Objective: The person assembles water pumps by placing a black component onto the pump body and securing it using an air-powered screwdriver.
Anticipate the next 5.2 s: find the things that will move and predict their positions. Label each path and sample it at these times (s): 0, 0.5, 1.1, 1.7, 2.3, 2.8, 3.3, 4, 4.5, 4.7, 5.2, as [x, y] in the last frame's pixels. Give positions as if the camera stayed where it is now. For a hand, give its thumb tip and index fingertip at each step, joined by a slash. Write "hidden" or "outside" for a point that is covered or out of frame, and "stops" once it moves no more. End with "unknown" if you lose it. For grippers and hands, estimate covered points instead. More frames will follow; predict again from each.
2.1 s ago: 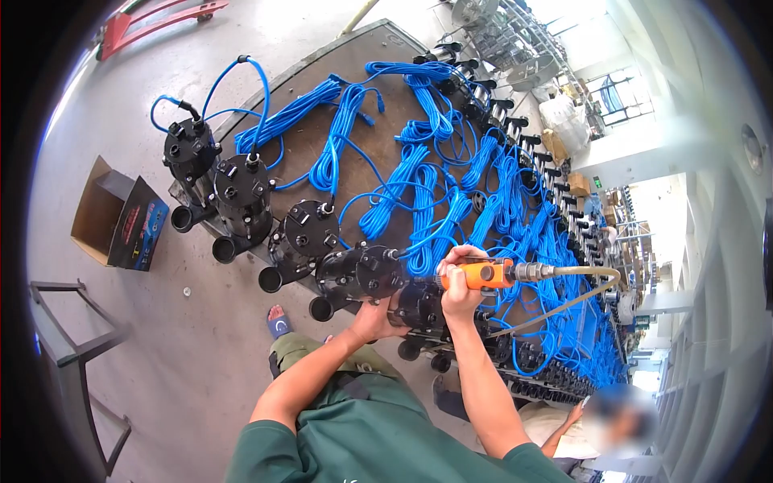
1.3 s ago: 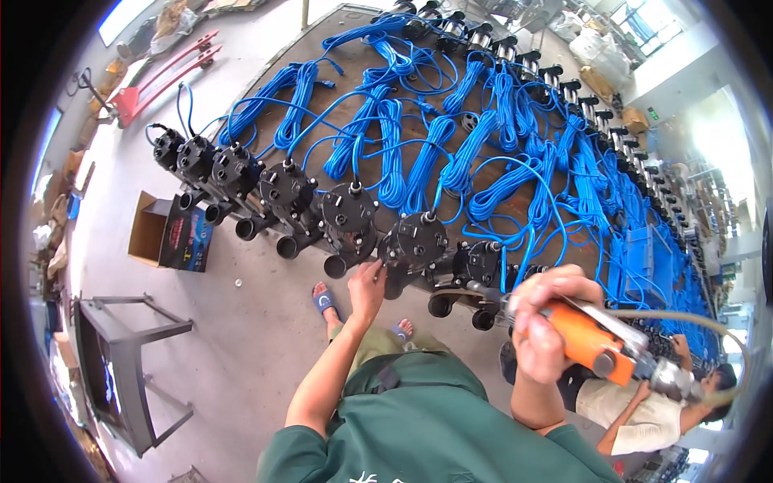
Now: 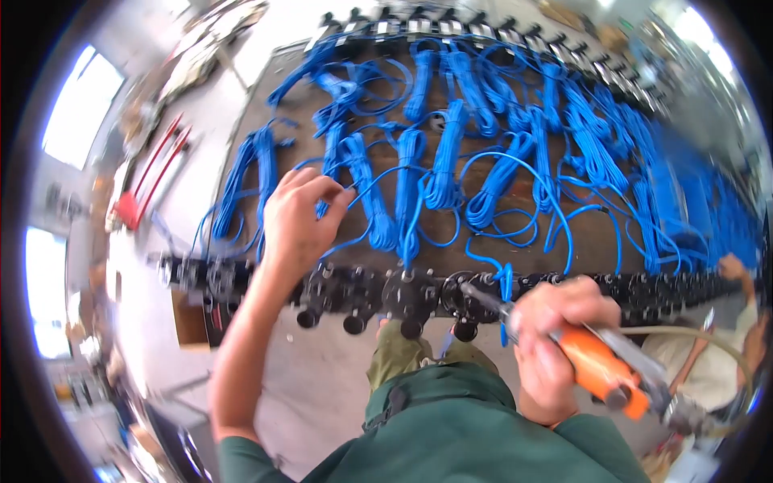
orange pneumatic screwdriver: [592, 360] [554, 407] [475, 293] [470, 297] [390, 304] [394, 289] [433, 297] [486, 352] [486, 320] [479, 324] [467, 321]
left hand: [345, 194]/[336, 195] [415, 278]/[421, 280] [422, 289]/[423, 286] [393, 284]/[401, 282] [394, 290]/[400, 287] [397, 292]/[396, 288] [368, 238]/[365, 230] [444, 304]/[448, 300] [441, 303]/[444, 299] [440, 305]/[443, 301] [436, 308]/[441, 305]
right hand: [540, 341]/[573, 308] [561, 432]/[614, 418] [451, 271]/[470, 259] [449, 281]/[466, 259] [372, 288]/[386, 264] [372, 269]/[383, 257] [391, 280]/[399, 248] [458, 343]/[456, 318] [461, 316]/[458, 287] [455, 320]/[450, 296] [439, 318]/[433, 294]

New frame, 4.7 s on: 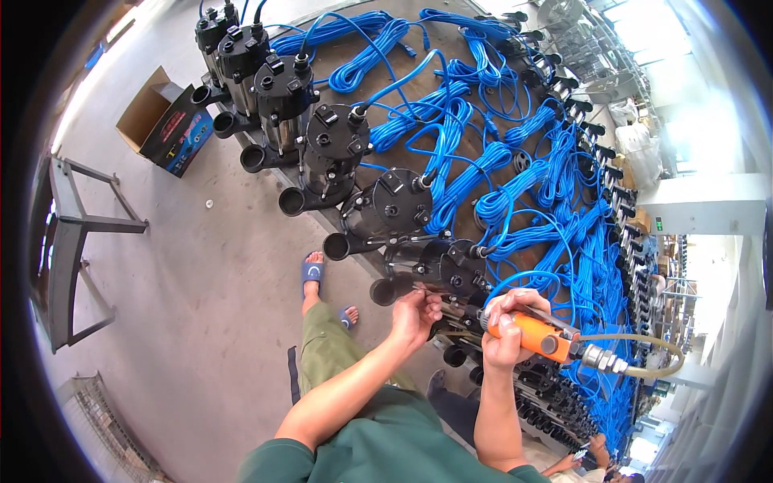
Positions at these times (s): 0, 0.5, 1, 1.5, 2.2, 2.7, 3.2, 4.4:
orange pneumatic screwdriver: [531, 333] [529, 325] [496, 290] [561, 261] [518, 317] [578, 288] [515, 236] [538, 338]
left hand: [421, 291]/[429, 290] [419, 291]/[422, 292] [435, 295]/[407, 241] [424, 285]/[404, 250] [420, 289]/[399, 233] [429, 294]/[427, 231] [426, 303]/[424, 242] [426, 304]/[426, 297]
right hand: [507, 318]/[522, 296] [500, 307]/[516, 283] [453, 273]/[465, 256] [541, 243]/[551, 232] [486, 301]/[498, 289] [546, 259]/[568, 231] [479, 216]/[497, 199] [509, 328]/[523, 312]

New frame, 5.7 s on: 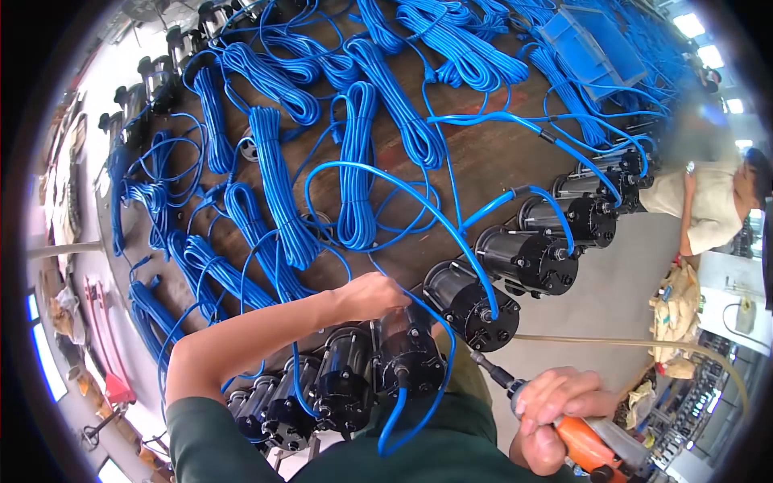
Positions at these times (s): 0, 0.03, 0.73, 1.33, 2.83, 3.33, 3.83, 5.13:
orange pneumatic screwdriver: [581, 440] [571, 441] [478, 389] [478, 382] [407, 404] [562, 460] [539, 381] [426, 412]
left hand: [389, 311]/[403, 304] [390, 311]/[407, 304] [404, 309]/[406, 308] [367, 322]/[372, 313] [346, 282]/[341, 279] [430, 340]/[442, 332] [427, 312]/[425, 307] [429, 324]/[379, 341]
right hand: [536, 431]/[573, 403] [524, 427]/[557, 402] [437, 366]/[453, 336] [433, 362]/[440, 331] [363, 390]/[353, 379] [526, 454]/[511, 455] [505, 380]/[484, 365] [398, 415]/[375, 420]

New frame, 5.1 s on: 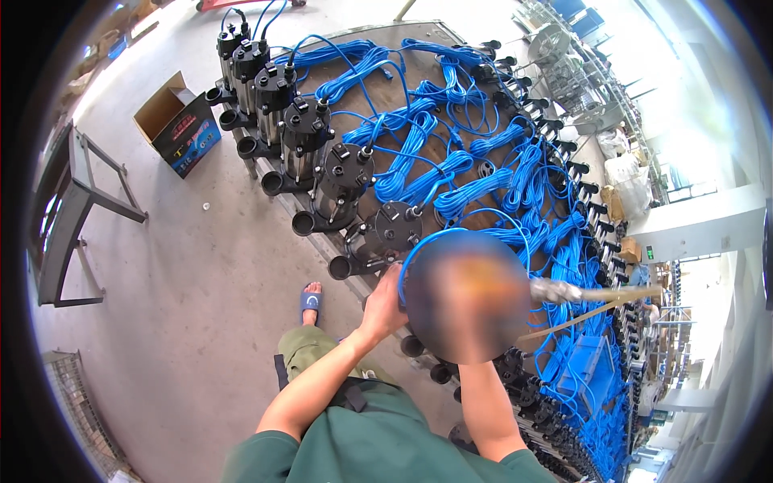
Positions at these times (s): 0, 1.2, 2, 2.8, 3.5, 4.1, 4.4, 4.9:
orange pneumatic screwdriver: [481, 285] [522, 297] [508, 255] [542, 353] [509, 335] [549, 355] [621, 415] [584, 378]
left hand: [418, 307]/[404, 267] [421, 307]/[398, 261] [421, 319]/[426, 262] [414, 334]/[416, 321] [413, 324]/[414, 317] [406, 325]/[405, 320] [526, 248]/[521, 247] [446, 315]/[448, 321]
right hand: [446, 272]/[457, 251] [495, 280]/[509, 257] [481, 242]/[493, 225] [515, 337]/[531, 320] [481, 328]/[488, 314] [528, 345]/[544, 324] [605, 404]/[626, 398] [559, 364]/[579, 365]

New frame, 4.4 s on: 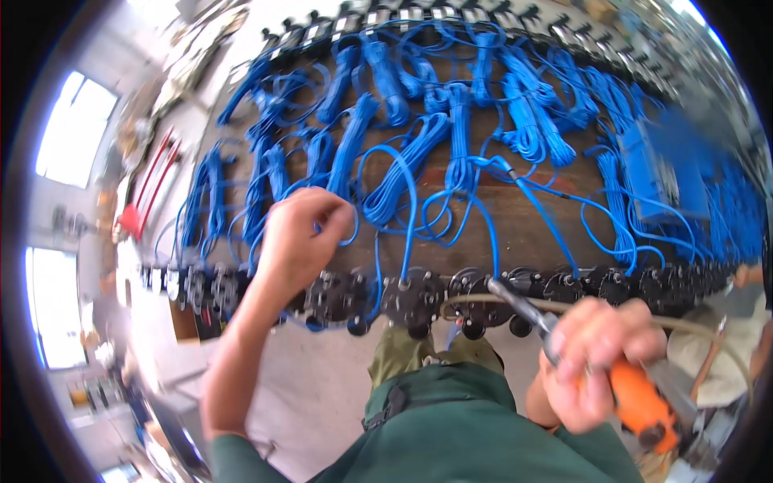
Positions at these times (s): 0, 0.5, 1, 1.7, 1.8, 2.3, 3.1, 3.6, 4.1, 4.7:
orange pneumatic screwdriver: [628, 392] [506, 342] [466, 304] [464, 288] [463, 286] [460, 295] [390, 304] [469, 470] [520, 362] [479, 330]
left hand: [342, 211]/[345, 212] [422, 282]/[432, 284] [428, 293]/[427, 282] [435, 289]/[438, 289] [434, 289]/[437, 288] [416, 281]/[426, 277] [403, 290]/[405, 286] [367, 216]/[362, 213] [449, 301]/[451, 297] [446, 303]/[449, 298]
right hand: [582, 374]/[636, 344] [470, 323]/[511, 304] [444, 279]/[463, 266] [439, 268]/[465, 240] [439, 267]/[463, 242] [434, 275]/[461, 246] [373, 287]/[380, 265] [459, 423]/[524, 391] [489, 348]/[495, 313] [447, 323]/[446, 303]

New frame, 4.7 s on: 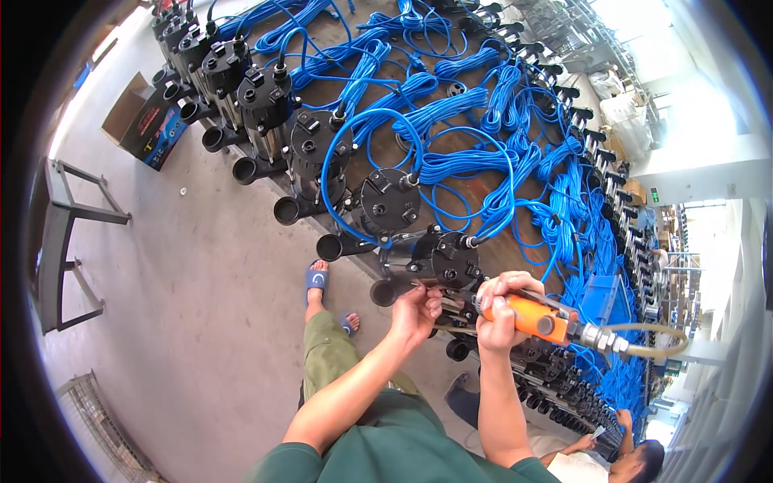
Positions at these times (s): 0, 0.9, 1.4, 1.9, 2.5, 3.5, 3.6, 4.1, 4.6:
orange pneumatic screwdriver: [529, 318] [509, 225] [509, 211] [497, 291] [471, 268] [504, 289] [500, 293] [536, 231] [553, 249]
left hand: [422, 287]/[430, 285] [430, 296]/[404, 243] [430, 290]/[402, 239] [430, 291]/[406, 243] [427, 277]/[400, 235] [408, 287]/[395, 243] [422, 289]/[393, 239] [416, 279]/[393, 253] [402, 275]/[400, 283]
right hand: [497, 298]/[514, 280] [473, 208]/[486, 189] [471, 199]/[485, 176] [448, 277]/[459, 259] [429, 257]/[431, 234] [469, 280]/[480, 263] [466, 287]/[474, 268] [516, 227]/[525, 213] [541, 240]/[556, 224]

